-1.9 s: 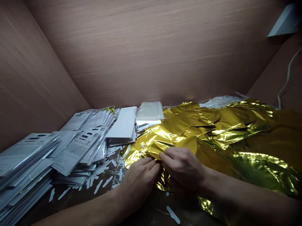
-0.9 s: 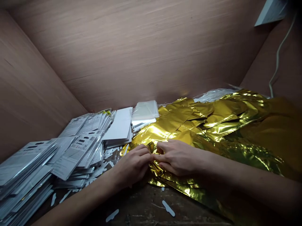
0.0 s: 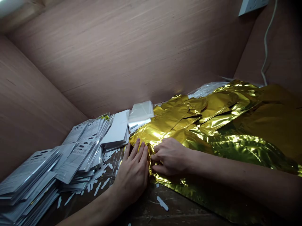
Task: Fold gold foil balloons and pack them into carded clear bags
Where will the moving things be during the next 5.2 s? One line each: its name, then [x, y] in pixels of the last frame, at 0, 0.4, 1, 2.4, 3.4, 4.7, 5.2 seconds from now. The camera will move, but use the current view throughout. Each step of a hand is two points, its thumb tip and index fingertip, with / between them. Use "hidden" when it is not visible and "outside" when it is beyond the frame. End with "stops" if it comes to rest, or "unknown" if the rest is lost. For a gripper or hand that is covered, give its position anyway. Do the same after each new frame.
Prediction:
folded gold foil balloon: [149, 159] [149, 162] [148, 161] [142, 114] [168, 132] [191, 134] [168, 167]
white fold-over card with printed back: [116, 127] [116, 127] [116, 127] [116, 127] [117, 125] [135, 147] [155, 161]
left hand: [148, 162]/[150, 148] [151, 168]/[150, 153] [152, 170]/[144, 150] [256, 219]/[241, 171] [108, 132]/[110, 135] [120, 184]/[134, 171] [160, 202]/[150, 192]
right hand: [153, 167]/[159, 163] [151, 168]/[156, 162] [145, 149]/[144, 144] [138, 105]/[140, 105] [161, 117]/[166, 118] [181, 120]/[185, 122] [161, 153]/[164, 155]

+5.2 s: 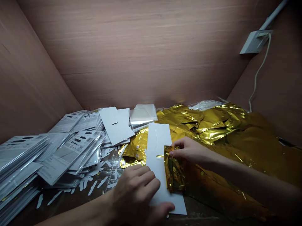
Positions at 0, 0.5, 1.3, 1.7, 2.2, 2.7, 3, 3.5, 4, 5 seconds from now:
folded gold foil balloon: [175, 169] [162, 186] [162, 187] [161, 187] [160, 188] [160, 189] [160, 189] [159, 189] hidden hidden
white fold-over card with printed back: [159, 163] [156, 157] [154, 155] [153, 156] [155, 159] [155, 159] [155, 159] [153, 158] [159, 188] [162, 195]
left hand: [173, 202]/[159, 193] [162, 200]/[163, 199] [158, 193]/[165, 187] [157, 189]/[165, 185] [155, 189]/[164, 182] [157, 188]/[164, 183] [156, 188]/[165, 180] [156, 188]/[162, 179] [157, 203]/[160, 199] [150, 168]/[143, 167]
right hand: [169, 155]/[171, 158] [159, 178]/[159, 178] [160, 165]/[161, 170] [161, 161]/[163, 165] [167, 148]/[160, 148] [172, 142]/[172, 140] [172, 141]/[175, 148] [166, 153]/[164, 152] [173, 167]/[167, 172] [163, 203]/[159, 164]

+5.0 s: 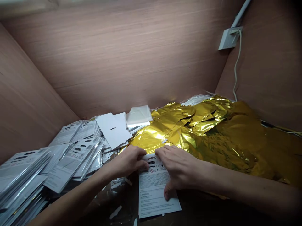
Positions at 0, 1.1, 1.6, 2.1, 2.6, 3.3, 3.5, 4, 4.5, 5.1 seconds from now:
white fold-over card with printed back: [158, 185] [152, 155] [154, 158] [155, 154] [157, 149] [166, 126] [166, 127] [162, 131] [163, 133] [155, 147]
clear plastic bag: hidden hidden hidden hidden [135, 117] [137, 118] [135, 116] [126, 114] [127, 109] [140, 120]
left hand: [148, 165]/[142, 165] [137, 150]/[141, 147] [140, 154]/[144, 152] [137, 147]/[142, 153] [135, 141]/[142, 149] [128, 119]/[126, 119] [128, 115]/[126, 116] [124, 111]/[122, 112] [124, 106]/[120, 105] [135, 123]/[132, 123]
right hand: [163, 194]/[156, 160] [160, 153]/[169, 164] [162, 153]/[167, 164] [165, 150]/[171, 161] [167, 145]/[172, 156] [172, 130]/[176, 142] [172, 129]/[175, 141] [169, 133]/[172, 145] [170, 134]/[173, 146] [164, 145]/[165, 153]

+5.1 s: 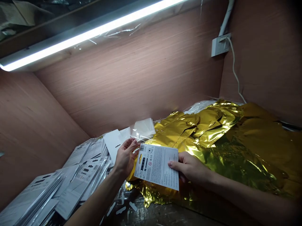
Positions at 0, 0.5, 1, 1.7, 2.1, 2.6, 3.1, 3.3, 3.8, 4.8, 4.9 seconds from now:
white fold-over card with printed back: [158, 166] [166, 168] [169, 157] [170, 154] [165, 155] [158, 158] [149, 155] [148, 158] [135, 154] [141, 155] [141, 156]
clear plastic bag: [140, 137] [133, 146] [133, 149] [132, 145] [133, 146] [134, 148] [139, 155] [139, 158] [129, 155] [138, 156] [138, 157]
left hand: [137, 140]/[134, 141] [138, 152]/[138, 150] [144, 158]/[147, 153] [143, 158]/[148, 156] [146, 161]/[150, 157] [139, 154]/[142, 150] [144, 157]/[148, 153] [144, 157]/[148, 152] [144, 160]/[150, 158] [146, 159]/[145, 152] [145, 158]/[145, 152]
right hand: [166, 163]/[169, 172] [171, 163]/[177, 169] [173, 154]/[178, 163] [172, 157]/[176, 160] [168, 161]/[171, 163] [165, 164]/[166, 168] [156, 162]/[165, 170] [155, 163]/[165, 172] [144, 159]/[153, 167] [187, 119]/[187, 115] [187, 119]/[187, 115]

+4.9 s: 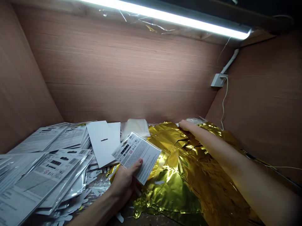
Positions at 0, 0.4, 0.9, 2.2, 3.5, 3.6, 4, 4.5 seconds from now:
white fold-over card with printed back: [138, 157] [139, 158] [138, 157] [140, 159] [141, 159] [140, 158] [145, 161] [145, 160]
clear plastic bag: [138, 157] [140, 160] [140, 159] [141, 161] [143, 160] [142, 159] [146, 162] [146, 161]
thin white straw: hidden [181, 114] [181, 127] [173, 147] [168, 145] [166, 145] [161, 147] [156, 147]
left hand: [144, 160]/[141, 153] [138, 155]/[141, 155] [137, 155]/[141, 154] [139, 156]/[144, 155] [141, 161]/[145, 160] [140, 159]/[143, 156] [146, 163]/[148, 164] [148, 161]/[147, 156]
right hand: [178, 130]/[179, 127] [179, 120]/[181, 117] [176, 131]/[177, 129] [168, 151]/[171, 149] [166, 148]/[165, 144] [171, 146]/[164, 140] [174, 162]/[162, 144] [168, 158]/[161, 153]

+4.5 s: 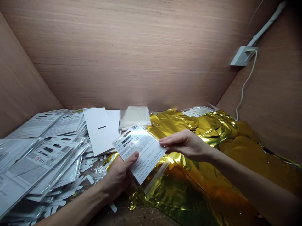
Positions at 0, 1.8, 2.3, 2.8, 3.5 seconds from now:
white fold-over card with printed back: [141, 152] [138, 146] [143, 155] [145, 155] [148, 152]
clear plastic bag: [142, 153] [139, 147] [143, 156] [145, 156] [148, 153]
left hand: [144, 153]/[144, 147] [146, 155]/[144, 145] [142, 153]/[127, 137] [148, 173]/[146, 174] [142, 176]/[145, 177]

